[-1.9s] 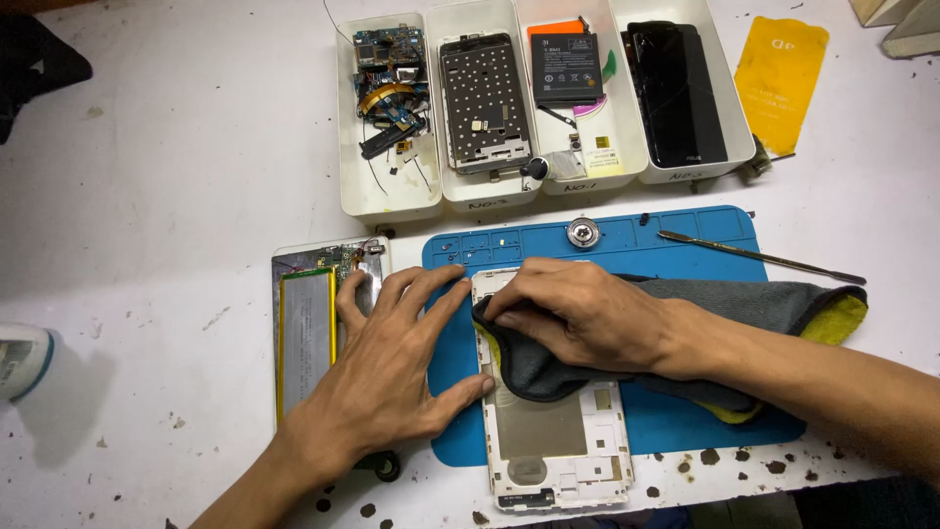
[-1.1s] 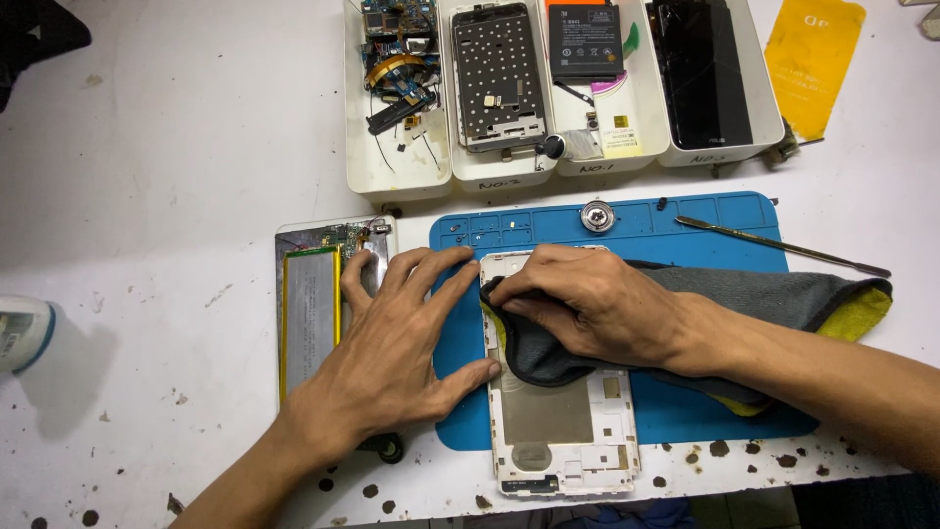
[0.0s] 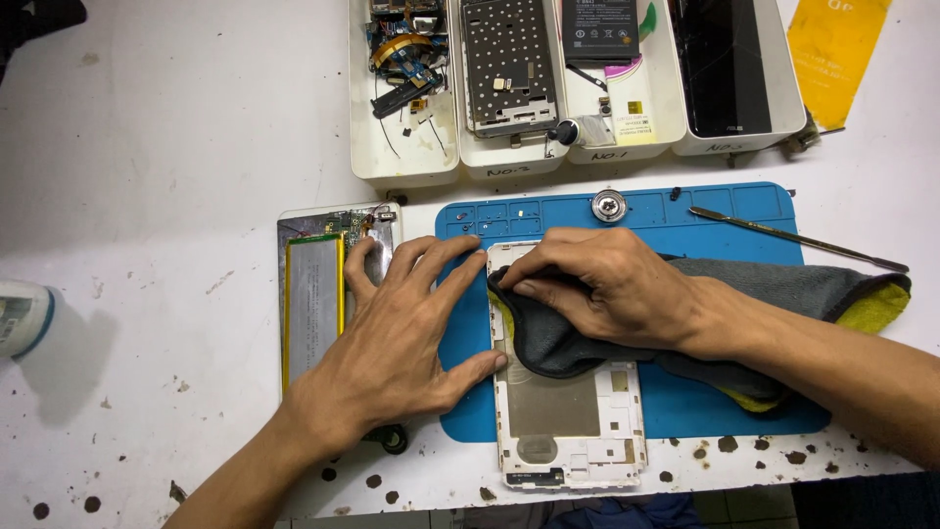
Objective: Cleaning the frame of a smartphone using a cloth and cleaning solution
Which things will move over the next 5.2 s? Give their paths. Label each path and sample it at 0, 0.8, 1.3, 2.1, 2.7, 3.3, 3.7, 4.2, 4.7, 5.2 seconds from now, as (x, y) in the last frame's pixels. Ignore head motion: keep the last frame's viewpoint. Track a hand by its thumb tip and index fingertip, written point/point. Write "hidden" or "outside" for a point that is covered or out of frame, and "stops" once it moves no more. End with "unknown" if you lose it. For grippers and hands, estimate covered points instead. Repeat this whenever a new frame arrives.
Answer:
grey and yellow cleaning cloth with thin tool: (714, 317) (713, 318) (714, 323) (789, 342) (772, 353) stops
left hand: (500, 363)/(490, 256) (500, 360)/(488, 257) (501, 360)/(485, 256) (437, 285)/(482, 264) (431, 292)/(494, 268) (439, 265)/(474, 260) (449, 265)/(458, 259) (422, 284)/(490, 261) (443, 299)/(505, 285) (441, 311)/(510, 295)
right hand: (522, 288)/(503, 280) (521, 288)/(508, 277) (568, 201)/(559, 207) (700, 300)/(678, 309) (682, 311)/(686, 330) (679, 306)/(677, 320) stops

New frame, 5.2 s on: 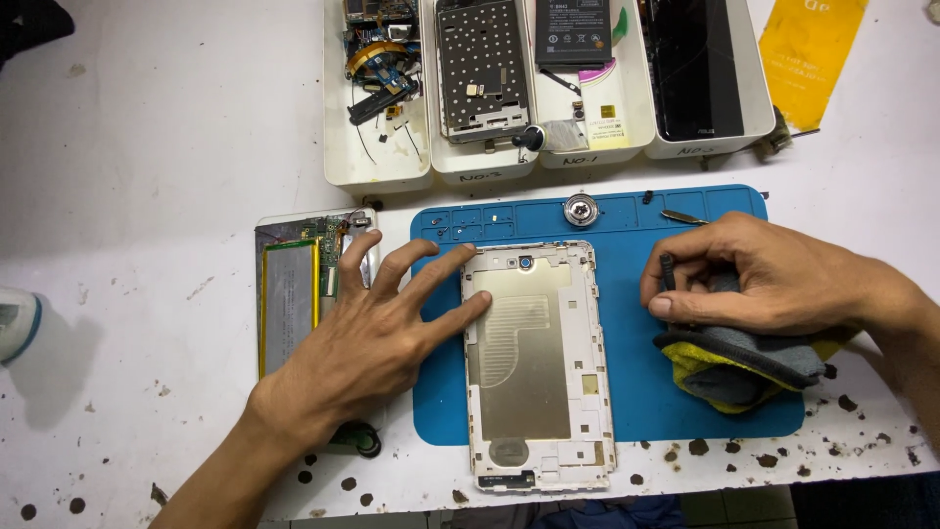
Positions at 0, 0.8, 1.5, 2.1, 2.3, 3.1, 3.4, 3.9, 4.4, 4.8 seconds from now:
grey and yellow cleaning cloth with thin tool: (739, 359) (738, 357) (732, 343) (701, 363) (691, 356) (670, 337) stops
left hand: (418, 314)/(484, 298) (406, 275)/(469, 259) (530, 355)/(531, 302) (563, 291)/(577, 279) (518, 291)/(533, 276) (470, 341)/(468, 257) stops
right hand: (650, 307)/(647, 319) (650, 307)/(644, 319) (665, 260)/(652, 258) (606, 293)/(591, 271) (565, 300)/(540, 284) (512, 283)/(497, 285) (509, 283)/(495, 285) (511, 277)/(494, 276) stops

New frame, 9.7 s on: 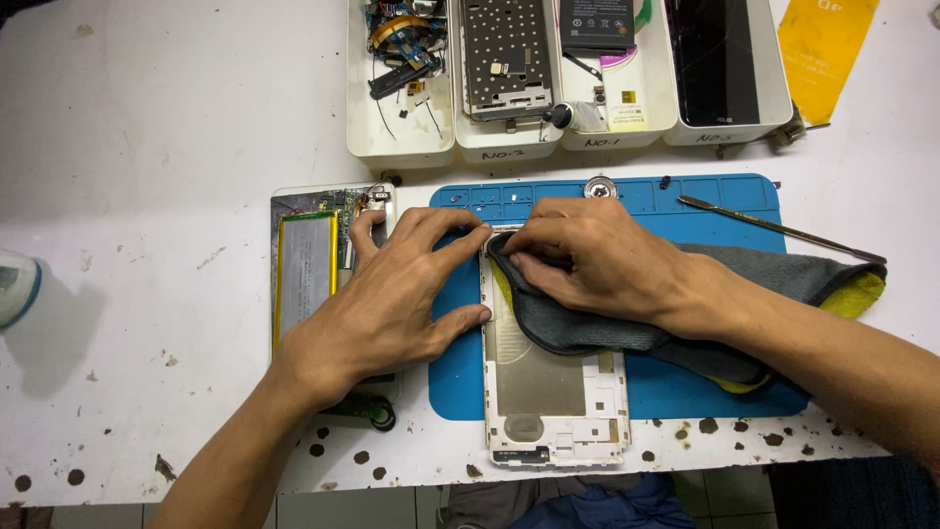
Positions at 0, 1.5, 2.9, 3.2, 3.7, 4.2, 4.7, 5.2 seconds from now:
grey and yellow cleaning cloth with thin tool: (684, 316) (685, 317) (684, 319) (693, 336) (703, 350) (683, 300) (727, 377) (790, 336)
left hand: (480, 319)/(491, 235) (483, 318)/(491, 238) (481, 318)/(490, 240) (479, 318)/(490, 233) (484, 321)/(497, 259) (489, 329)/(496, 229) (482, 323)/(498, 252) (525, 448)/(526, 377)
right hand: (517, 257)/(505, 253) (514, 263)/(505, 259) (511, 279)/(504, 272) (539, 337)/(545, 345) (599, 369)/(595, 367) (519, 264)/(512, 264) (680, 357)/(651, 349) (741, 307)/(714, 283)

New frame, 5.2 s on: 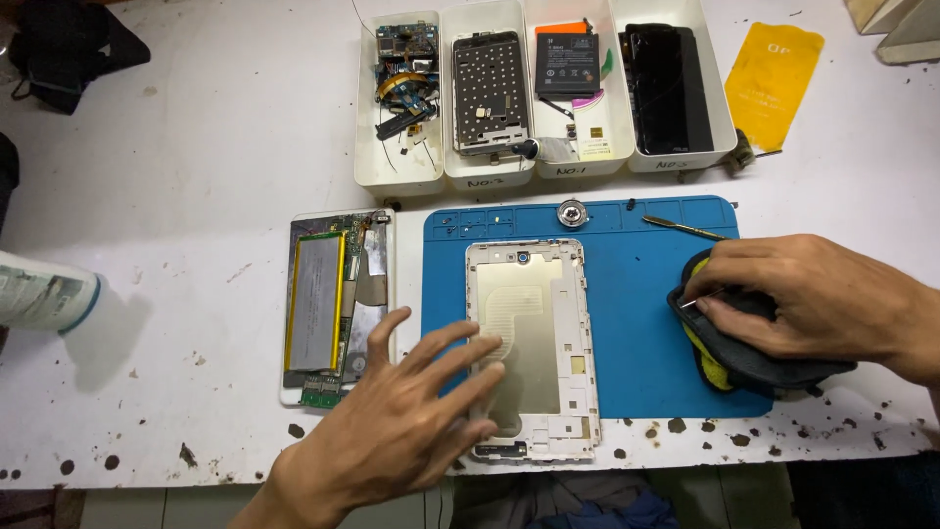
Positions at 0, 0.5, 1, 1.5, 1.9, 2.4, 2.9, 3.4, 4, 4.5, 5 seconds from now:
grey and yellow cleaning cloth with thin tool: (752, 341) (735, 332) (705, 343) (696, 359) (660, 337) (645, 326) (644, 324) (645, 321) stops
left hand: (496, 432)/(501, 371) (446, 432)/(447, 386) (520, 354)/(518, 303) (603, 325)/(613, 312) (494, 311)/(495, 305) (460, 328)/(480, 290) (465, 396)/(489, 267) (468, 394)/(487, 266) stops
right hand: (706, 315)/(682, 294) (675, 301)/(654, 293) (669, 301)/(653, 281) (628, 320)/(614, 306) (543, 326)/(523, 312) (523, 330)/(519, 338) (515, 341)/(498, 333) (512, 340)/(501, 331) (509, 335)/(500, 327) (509, 335)/(504, 327) (509, 338)/(509, 330)

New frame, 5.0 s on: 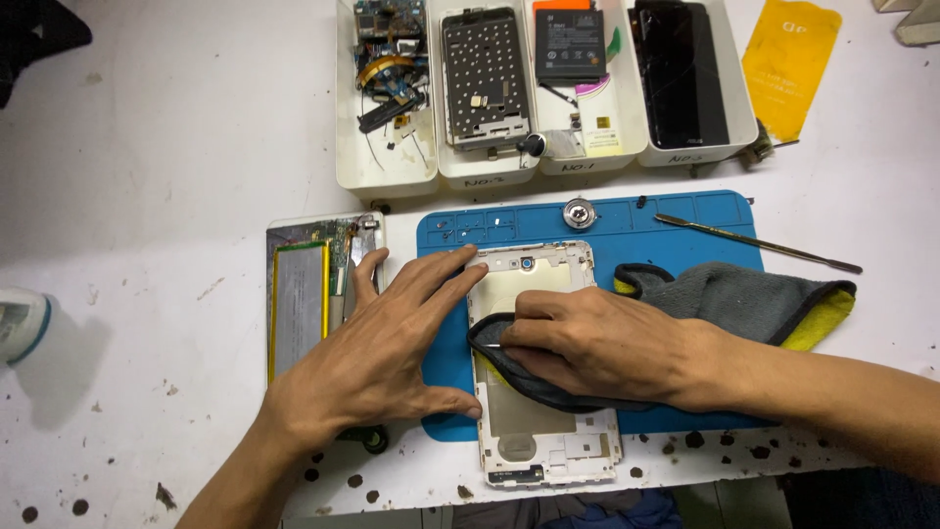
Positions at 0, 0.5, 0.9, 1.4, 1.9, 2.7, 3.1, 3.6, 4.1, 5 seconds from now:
grey and yellow cleaning cloth with thin tool: (664, 332) (665, 332) (665, 334) (668, 332) (678, 328) (694, 316) (688, 318) stops
left hand: (476, 417)/(485, 272) (477, 418)/(498, 268) (477, 417)/(486, 257) (484, 418)/(491, 264) (491, 411)/(498, 260) (517, 402)/(512, 247) (516, 394)/(499, 246) (514, 397)/(498, 260) stops
right hand: (512, 356)/(511, 346) (511, 350)/(512, 343) (511, 354)/(513, 346) (513, 353)/(509, 345) (530, 353)/(507, 338) (547, 336)/(556, 330) (539, 338)/(537, 326) (540, 337)/(538, 330) stops

